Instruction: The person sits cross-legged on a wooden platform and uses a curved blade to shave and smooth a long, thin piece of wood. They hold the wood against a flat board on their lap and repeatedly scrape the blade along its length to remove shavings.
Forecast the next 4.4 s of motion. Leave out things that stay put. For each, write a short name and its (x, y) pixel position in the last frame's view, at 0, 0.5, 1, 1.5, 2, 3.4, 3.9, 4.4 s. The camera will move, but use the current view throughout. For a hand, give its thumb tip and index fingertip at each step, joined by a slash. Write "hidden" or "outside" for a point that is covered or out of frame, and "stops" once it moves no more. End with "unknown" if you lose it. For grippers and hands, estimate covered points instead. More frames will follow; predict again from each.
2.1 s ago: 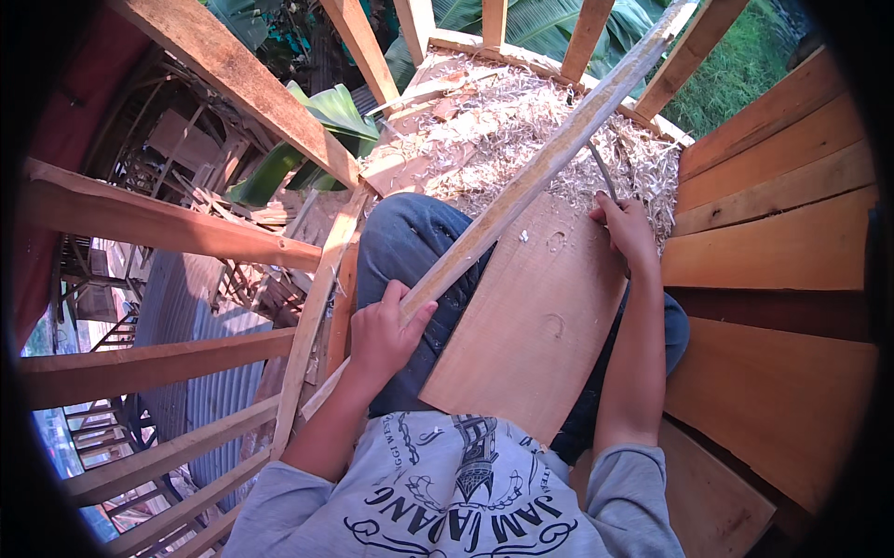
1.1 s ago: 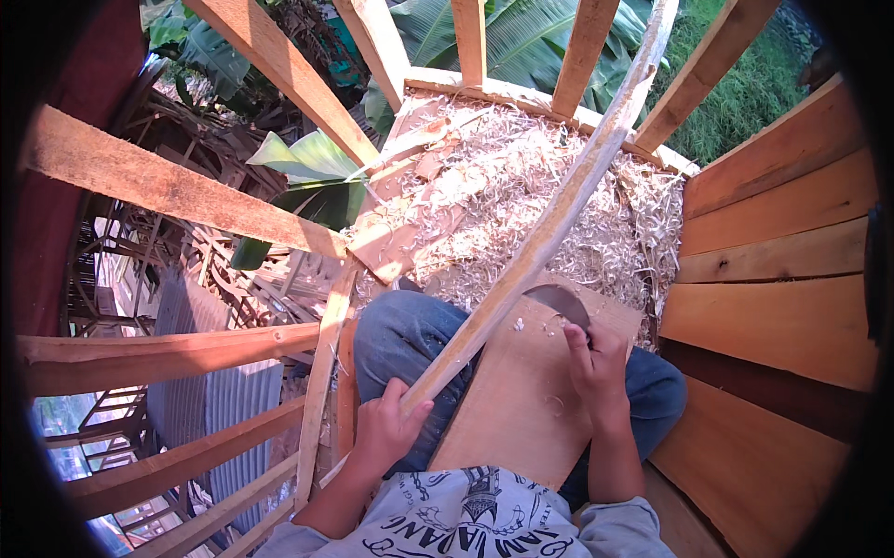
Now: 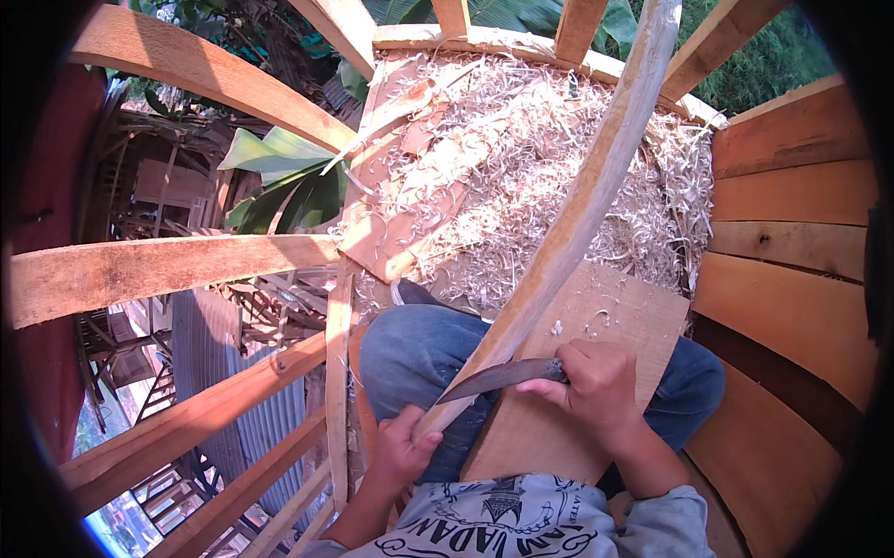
long thin wooden stick: (556, 262) (557, 256) (559, 256) (545, 261) (547, 251) (529, 246) (520, 233) (531, 236)
curved blade knife: (511, 372) (521, 361) (701, 242) (524, 346) (500, 389) (624, 255) (459, 385) (679, 234)
left hand: (445, 431)/(428, 426) (444, 430)/(428, 425) (442, 432)/(425, 427) (442, 430)/(425, 427) (418, 429)/(422, 433) (400, 428)/(414, 433) (397, 426)/(409, 431) (401, 433)/(411, 431)
right hand: (518, 388)/(574, 379) (523, 375)/(583, 366) (667, 272)/(682, 292) (534, 354)/(597, 350) (519, 390)/(577, 381) (602, 291)/(631, 303) (467, 397)/(534, 384) (653, 272)/(659, 293)

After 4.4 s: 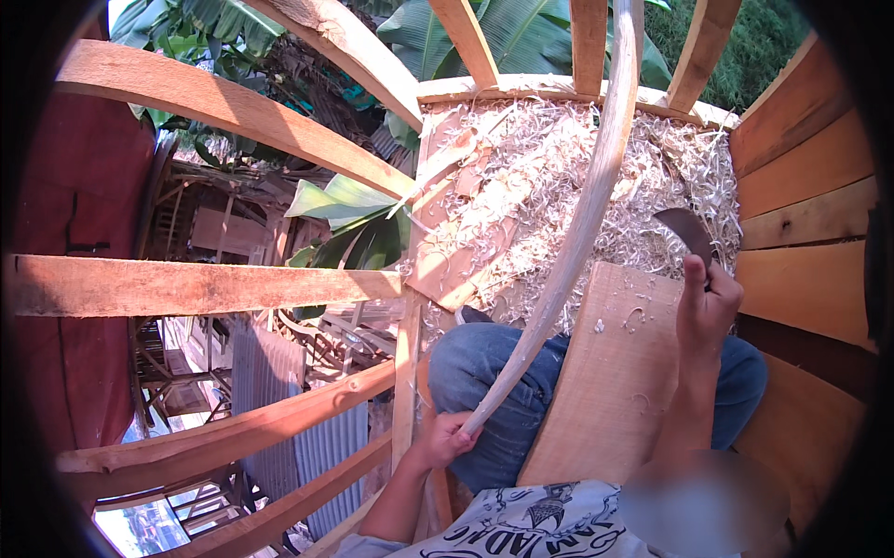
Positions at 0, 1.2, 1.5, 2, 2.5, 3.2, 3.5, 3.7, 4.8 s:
long thin wooden stick: (573, 257) (569, 246) (572, 244) (564, 244) (571, 245) (573, 245) (577, 238) (578, 239) (609, 249)
curved blade knife: (691, 232) (527, 375) (591, 291) (529, 372) (703, 188) (558, 351) (702, 216) (599, 333) (566, 391)
left hand: (465, 435)/(473, 440) (467, 430)/(475, 439) (469, 431)/(476, 438) (470, 431)/(477, 437) (473, 429)/(478, 435) (488, 426)/(484, 427) (489, 428)/(483, 426) (490, 429)/(482, 427) (504, 433)/(487, 427)
right hand: (670, 268)/(684, 289) (540, 387)/(594, 373) (589, 316)/(630, 320) (537, 388)/(591, 374) (695, 218)/(701, 256) (554, 366)/(615, 355) (682, 247)/(696, 274) (600, 353)/(641, 350) (582, 400)/(631, 391)

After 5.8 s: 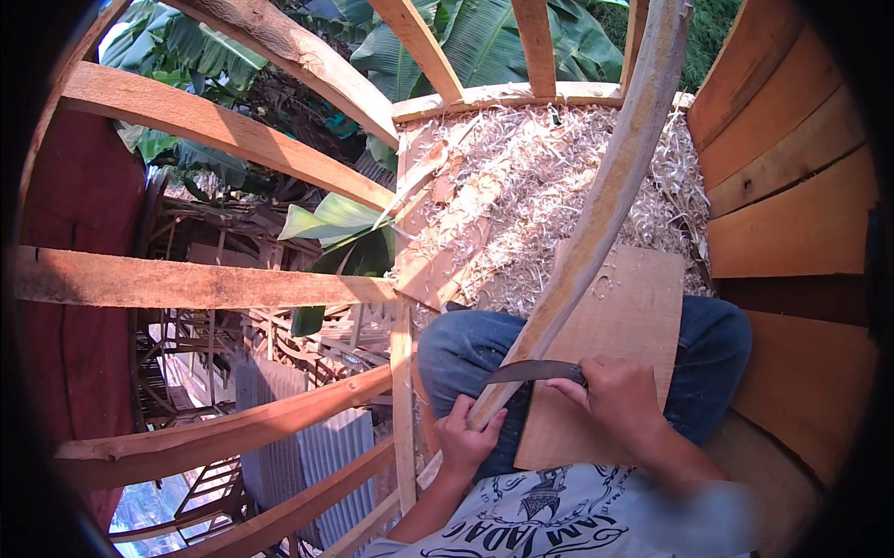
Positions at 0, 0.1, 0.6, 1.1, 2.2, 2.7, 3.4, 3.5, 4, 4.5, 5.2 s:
long thin wooden stick: (590, 248) (593, 251) (593, 253) (578, 247) (569, 251) (562, 254) (549, 252) (553, 250) (554, 254) (564, 256) (564, 249)
curved blade knife: (539, 370) (553, 353) (643, 266) (548, 358) (660, 280) (656, 250) (621, 246) (666, 217) (555, 319) (560, 332) (669, 227)
right hand: (552, 387)/(593, 384) (565, 370)/(606, 371) (642, 297)/(673, 319) (565, 367)/(604, 365) (656, 303)/(675, 313) (646, 281)/(662, 299) (618, 270)/(635, 282) (650, 248)/(660, 263) (567, 317)/(616, 315) (569, 339)/(617, 343) (664, 251)/(688, 278)

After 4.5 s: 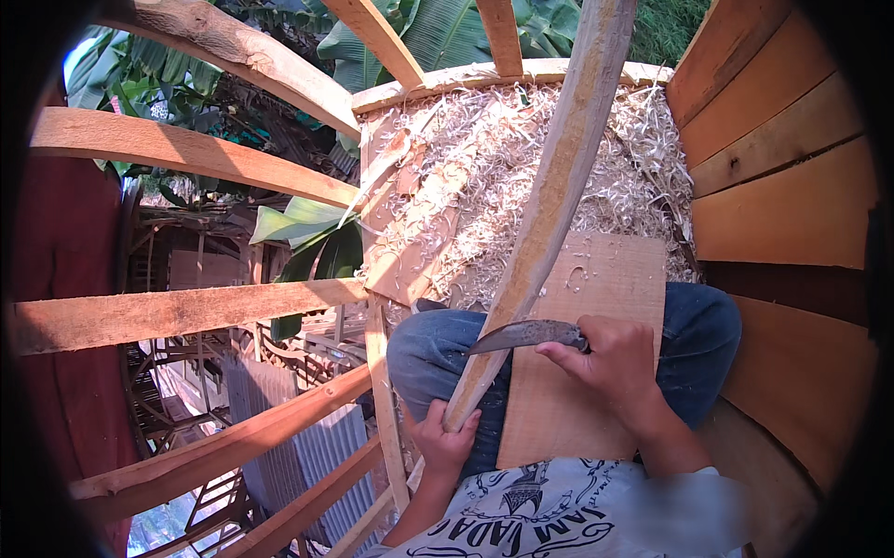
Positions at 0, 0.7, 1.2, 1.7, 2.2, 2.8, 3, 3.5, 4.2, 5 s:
long thin wooden stick: (538, 246) (537, 238) (525, 239) (512, 250) (532, 252) (495, 240) (492, 235) (518, 228) (544, 236) (538, 237)
curved blade knife: (534, 332) (651, 215) (632, 188) (510, 348) (575, 251) (494, 336) (512, 291) (511, 337) (541, 320) (532, 332)
right hand: (544, 340)/(597, 340) (645, 243)/(673, 269) (623, 222)/(659, 249) (516, 367)/(573, 356) (569, 270)/(620, 284) (502, 357)/(554, 346) (525, 299)/(578, 291) (532, 346)/(580, 337) (554, 333)/(605, 329) (551, 333)/(601, 324)

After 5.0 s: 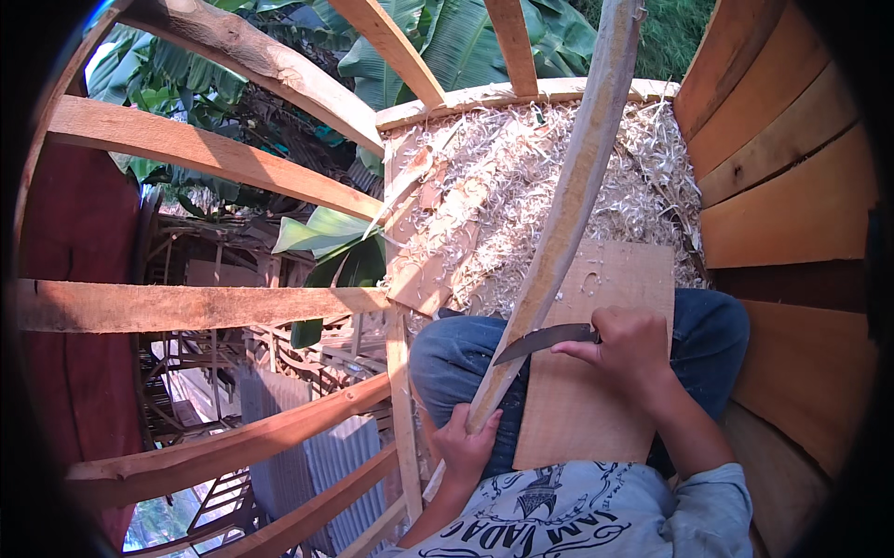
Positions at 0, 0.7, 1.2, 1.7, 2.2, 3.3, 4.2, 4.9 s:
long thin wooden stick: (556, 248) (536, 240) (557, 188) (583, 213) (544, 229) (595, 264) (604, 274) (612, 276)
curved blade knife: (550, 336) (528, 382) (582, 290) (599, 261) (539, 355) (556, 380) (593, 364) (579, 408)
left hand: (501, 412)/(476, 417) (491, 415)/(475, 415) (477, 419)/(475, 422) (493, 429)/(479, 419) (479, 416)/(480, 422) (523, 449)/(534, 462) (540, 464)/(549, 470) (553, 463)/(555, 464)
right hand: (568, 336)/(615, 328) (543, 389)/(590, 372) (602, 335)/(611, 330) (609, 325)/(606, 314) (563, 373)/(580, 372) (572, 396)/(609, 390) (599, 385)/(642, 375) (586, 423)/(631, 408)

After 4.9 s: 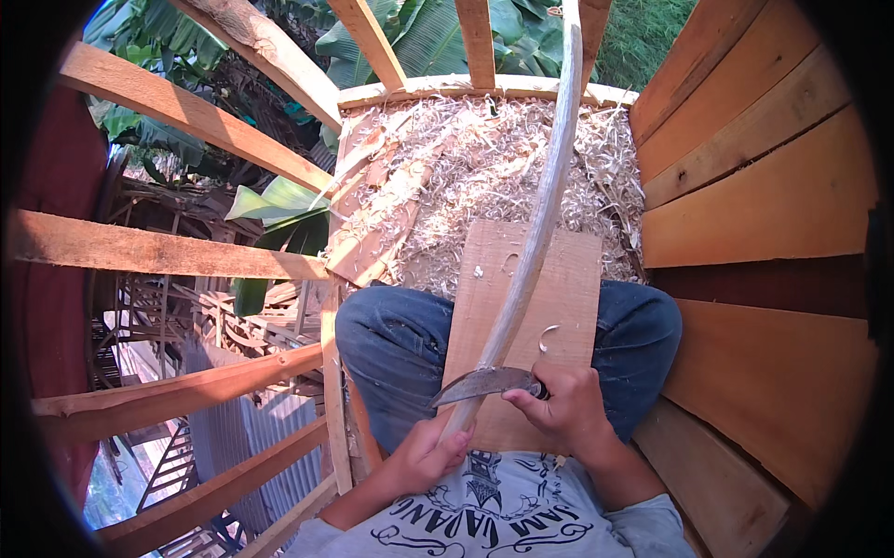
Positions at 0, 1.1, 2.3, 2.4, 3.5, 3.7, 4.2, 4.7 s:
curved blade knife: (494, 381) (557, 318) (648, 185) (650, 190) (513, 313) (535, 276) (516, 316) (603, 231)
left hand: (465, 432)/(470, 437) (462, 433)/(458, 431) (454, 451)/(449, 440) (453, 450)/(448, 439) (456, 441)/(451, 429) (460, 440)/(455, 429) (460, 440)/(455, 425) (448, 439)/(444, 424)
right hand: (500, 395)/(550, 388) (549, 338)/(585, 346) (639, 213)/(646, 257) (646, 217)/(651, 260) (513, 328)/(564, 328) (529, 290)/(572, 294) (515, 333)/(567, 331) (603, 249)/(615, 285)

